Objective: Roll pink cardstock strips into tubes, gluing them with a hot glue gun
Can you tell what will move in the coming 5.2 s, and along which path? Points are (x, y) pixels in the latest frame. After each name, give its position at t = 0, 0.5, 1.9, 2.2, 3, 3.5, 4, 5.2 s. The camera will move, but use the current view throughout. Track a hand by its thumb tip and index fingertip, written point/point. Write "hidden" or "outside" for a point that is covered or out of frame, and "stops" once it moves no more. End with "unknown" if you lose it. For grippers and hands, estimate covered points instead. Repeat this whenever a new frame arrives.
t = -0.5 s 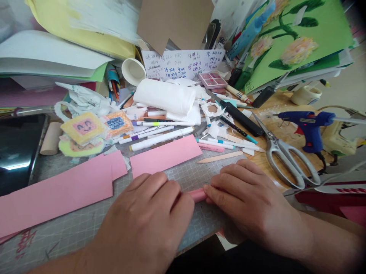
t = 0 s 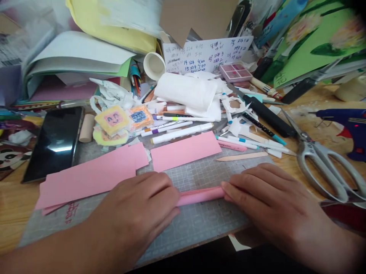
pink cardstock tube: (199, 196) (202, 194) (200, 196) (206, 196) (215, 190) (213, 190) (232, 190) hidden
left hand: (174, 204)/(172, 208) (174, 202)/(184, 207) (179, 206)/(178, 201) (188, 202)/(187, 202) (192, 197)/(195, 196) (191, 195)/(194, 195) (216, 193)/(213, 196) unknown
right hand: (237, 199)/(226, 194) (230, 197)/(222, 193) (231, 204)/(220, 191) (228, 197)/(219, 191) (249, 190)/(239, 183) (248, 189)/(238, 183) (253, 193)/(247, 190) unknown

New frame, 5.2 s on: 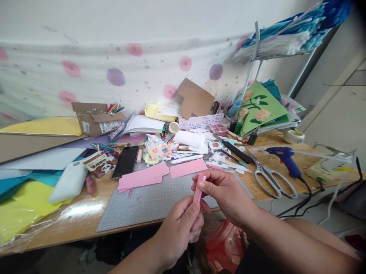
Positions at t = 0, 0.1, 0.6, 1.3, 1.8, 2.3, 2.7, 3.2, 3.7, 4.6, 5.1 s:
pink cardstock tube: (198, 193) (196, 191) (193, 191) (193, 188) (195, 199) (203, 198) (205, 199) (202, 194) (203, 194) (200, 193) (209, 194)
left hand: (199, 199)/(205, 214) (198, 197)/(202, 213) (194, 196)/(197, 218) (191, 197)/(199, 207) (197, 194)/(206, 209) (207, 210)/(212, 208) (211, 228)/(215, 206) (210, 220)/(212, 204) (213, 223)/(214, 201) (205, 203)/(211, 199) (216, 219)/(219, 213)
right hand: (196, 182)/(195, 187) (194, 183)/(193, 184) (190, 188)/(193, 188) (193, 172)/(197, 175) (196, 167)/(200, 172) (201, 166)/(206, 172) (204, 166)/(208, 172) (194, 196)/(197, 194) (196, 211)/(198, 200) (204, 237)/(192, 199) (204, 186)/(207, 192)

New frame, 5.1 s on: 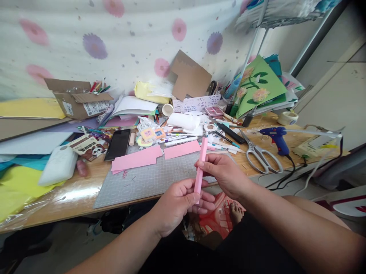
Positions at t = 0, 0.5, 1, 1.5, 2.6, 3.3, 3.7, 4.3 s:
pink cardstock tube: (200, 170) (198, 180) (195, 178) (196, 181) (101, 173) (65, 179) stops
short pink cardstock strip: (182, 149) (182, 149) (182, 149) (182, 149) (182, 149) (182, 149) (181, 155) (191, 170)
left hand: (206, 192)/(209, 187) (205, 210)/(205, 189) (199, 187)/(202, 197) (199, 194)/(198, 197) (130, 207)/(125, 217) (120, 201)/(121, 209) (126, 196)/(126, 206) (168, 190)/(177, 178)
right hand: (196, 163)/(199, 169) (199, 158)/(196, 160) (192, 177)/(192, 185) (195, 177)/(194, 174) (108, 149)/(114, 150) (160, 149)/(160, 152) (171, 157)/(165, 152) (191, 177)/(187, 173)

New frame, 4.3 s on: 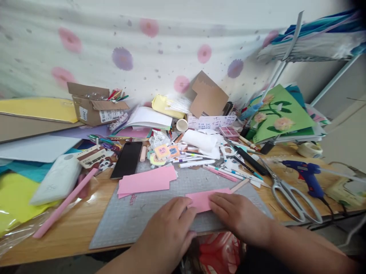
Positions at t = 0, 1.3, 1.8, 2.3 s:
short pink cardstock strip: (208, 200) (212, 215) stops
right hand: (215, 214)/(208, 207) (327, 183)/(326, 187) (217, 196)/(212, 191) (215, 194)/(209, 190)

